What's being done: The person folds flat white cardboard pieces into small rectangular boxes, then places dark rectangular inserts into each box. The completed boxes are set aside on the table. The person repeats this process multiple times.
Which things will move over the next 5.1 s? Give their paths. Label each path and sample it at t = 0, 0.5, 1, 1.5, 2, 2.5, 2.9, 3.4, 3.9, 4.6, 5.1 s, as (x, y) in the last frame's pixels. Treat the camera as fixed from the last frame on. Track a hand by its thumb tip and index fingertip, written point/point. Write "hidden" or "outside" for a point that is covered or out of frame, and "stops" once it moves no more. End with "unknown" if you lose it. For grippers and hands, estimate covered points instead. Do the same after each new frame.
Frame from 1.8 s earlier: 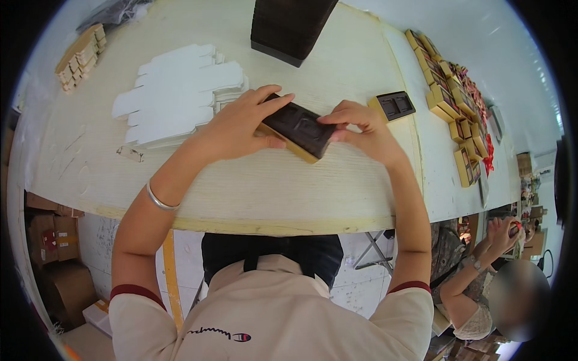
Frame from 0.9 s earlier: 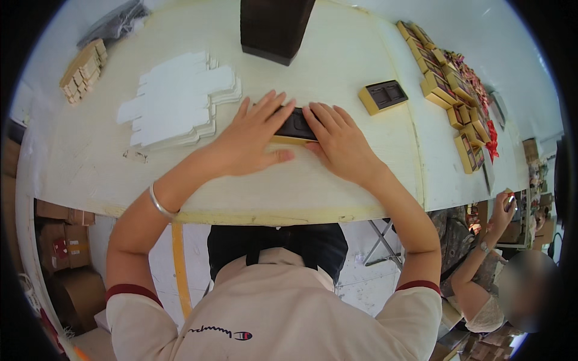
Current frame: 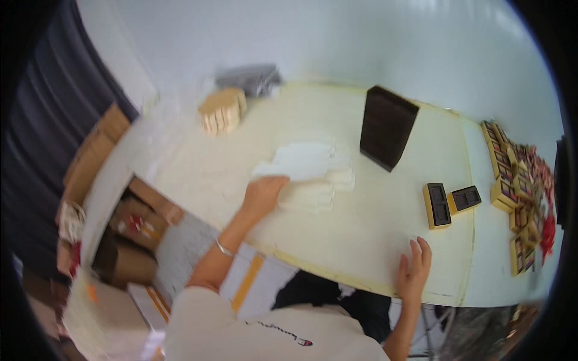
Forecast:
white and gold cardboard box blank: (300, 164) (339, 198) (383, 251) (382, 219) (382, 223) (379, 230) (375, 238) (390, 225) (389, 236) (382, 232) (381, 226)
white and gold cardboard box blank: hidden hidden hidden hidden hidden hidden hidden (367, 260) (275, 181) (303, 194) (303, 194)
left hand: (279, 186)/(285, 180) (285, 215)/(289, 212) (351, 277)/(351, 274) (360, 237)/(360, 236) (361, 244)/(365, 243) (354, 271)/(362, 256) (345, 246)/(329, 208) (341, 233)/(343, 200) (224, 172)/(219, 158) (367, 253)/(373, 244) (368, 241)/(368, 240)
right hand: (404, 257)/(411, 241) (403, 249)/(422, 232) (362, 289)/(369, 284) (391, 255)/(392, 245) (406, 258)/(421, 229) (398, 278)/(394, 267) (380, 287)/(384, 284) (414, 277)/(418, 270) (394, 278)/(394, 268) (386, 267)/(389, 254) (392, 252)/(390, 243)

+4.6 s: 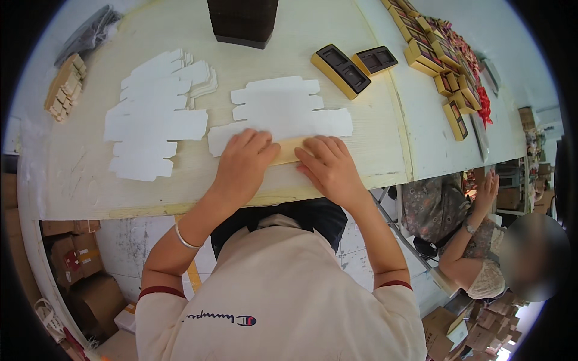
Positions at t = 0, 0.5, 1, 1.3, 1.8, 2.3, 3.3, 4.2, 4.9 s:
white and gold cardboard box blank: (280, 125) (277, 118) (290, 145) (286, 157) (283, 148) (285, 162) (286, 150) (284, 137) (282, 135)
left hand: (272, 157)/(275, 144) (268, 142)/(267, 140) (268, 150)/(277, 130) (271, 135)/(291, 115) (279, 175)/(279, 160) (273, 199)/(276, 183) (260, 145)/(278, 123) (287, 175)/(287, 171) (282, 168)/(288, 155)
right hand: (304, 165)/(301, 149) (304, 144)/(297, 134) (290, 170)/(290, 128) (309, 205)/(299, 187) (292, 164)/(295, 153) (303, 204)/(302, 183) (310, 166)/(307, 161) (298, 172)/(300, 161) (297, 168)/(294, 155)

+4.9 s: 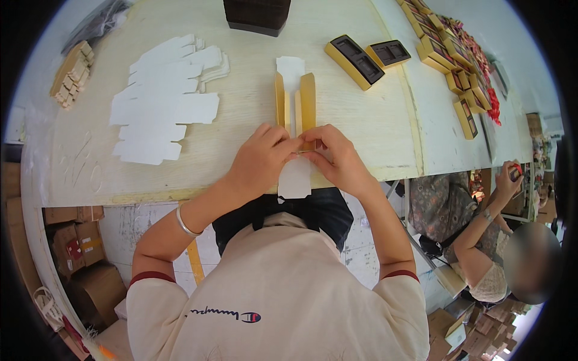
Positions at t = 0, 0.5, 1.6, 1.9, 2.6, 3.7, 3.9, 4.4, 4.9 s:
white and gold cardboard box blank: (294, 122) (288, 133) (295, 126) (297, 124) (290, 147) (286, 130) (285, 124) (288, 121) (288, 114)
left hand: (292, 156)/(300, 143) (285, 175)/(286, 169) (279, 168)/(280, 163) (269, 155)/(279, 134) (272, 191)/(277, 170) (286, 161)/(287, 158) (282, 157)/(288, 142) (284, 157)/(291, 141) (284, 151)/(290, 134)
right hand: (307, 156)/(306, 143) (300, 209)/(296, 185) (302, 173)/(297, 162) (315, 148)/(316, 140) (315, 185)/(309, 164) (305, 178)/(306, 169) (300, 162)/(306, 153) (300, 162)/(298, 142) (302, 161)/(301, 138)

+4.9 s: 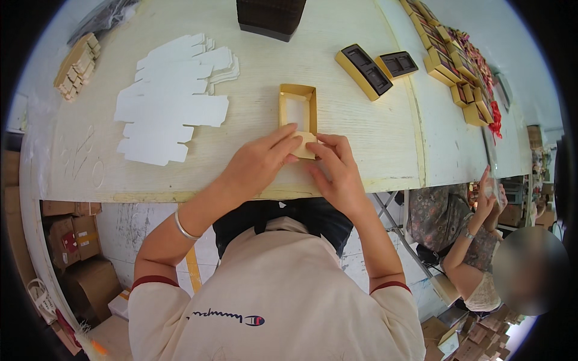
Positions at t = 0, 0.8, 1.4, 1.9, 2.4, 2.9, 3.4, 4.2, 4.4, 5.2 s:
white and gold cardboard box blank: (297, 121) (306, 126) (306, 123) (304, 118) (309, 124) (311, 136) (307, 136) (294, 127) (288, 125) (386, 79)
dark plastic insert tray: hidden hidden hidden outside (353, 102) (313, 128) (310, 130) (295, 124) (288, 122) (389, 76)
left hand: (291, 157)/(298, 141) (298, 166)/(297, 163) (293, 159)/(286, 142) (286, 140)/(292, 102) (284, 143)/(296, 89) (280, 148)/(300, 107) (283, 152)/(308, 108) (293, 161)/(314, 108) (294, 162)/(311, 110) (186, 158)/(171, 117)
right hand: (308, 168)/(309, 145) (324, 107)/(322, 90) (326, 79)/(325, 66) outside (393, 77)/(384, 92) (337, 118)/(344, 97) (336, 153)/(325, 131) (332, 157)/(314, 136) (310, 176)/(313, 134) (393, 109)/(399, 89)

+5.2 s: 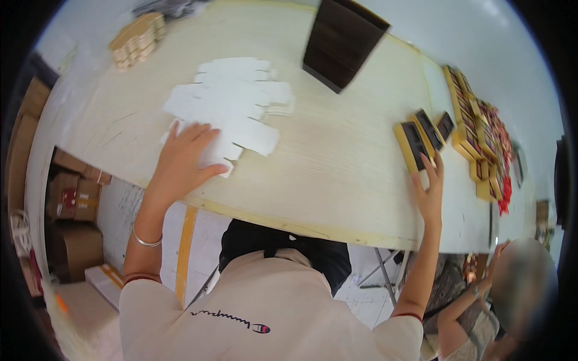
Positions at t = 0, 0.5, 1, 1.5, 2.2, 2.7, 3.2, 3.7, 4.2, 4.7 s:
white and gold cardboard box blank: (219, 125) (268, 155) (347, 184) (341, 182) (344, 178) (343, 173) (342, 171) (339, 185) (337, 205) (332, 197)
left hand: (222, 173)/(219, 132) (256, 191)/(280, 175) (323, 227)/(334, 215) (311, 203)/(307, 195) (311, 195)/(316, 185) (316, 206)/(321, 198) (318, 177)/(317, 177) (311, 175)/(325, 162) (322, 184)/(331, 181) (313, 225)/(313, 217)
right hand: (413, 174)/(422, 157) (356, 230)/(375, 213) (335, 237)/(339, 226) (353, 209)/(356, 207) (346, 207)/(351, 200) (340, 215)/(340, 199) (349, 199)/(357, 202) (330, 233)/(335, 206) (340, 233)/(340, 225) (338, 226)/(342, 215)

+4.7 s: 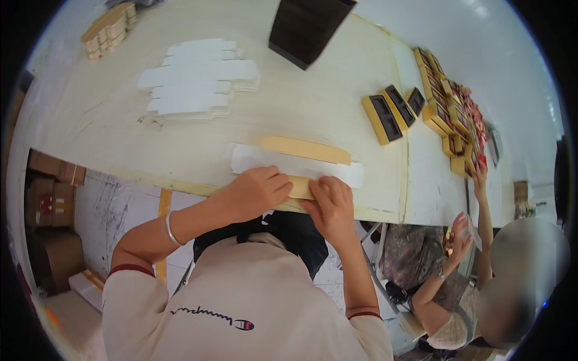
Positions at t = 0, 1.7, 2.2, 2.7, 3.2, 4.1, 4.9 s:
white and gold cardboard box blank: (296, 168) (302, 149) (296, 146) (297, 147) (305, 143) (296, 158) (292, 154)
left hand: (280, 198)/(279, 190) (293, 182)/(291, 175) (291, 184)/(295, 178) (288, 184)/(287, 179) (274, 166)/(292, 145) (288, 188)/(289, 179) (285, 183)/(293, 162)
right hand: (306, 199)/(309, 187) (298, 188)/(298, 158) (299, 189)/(303, 168) (295, 190)/(296, 179) (325, 170)/(327, 158) (300, 186)/(303, 178) (291, 187)/(302, 170)

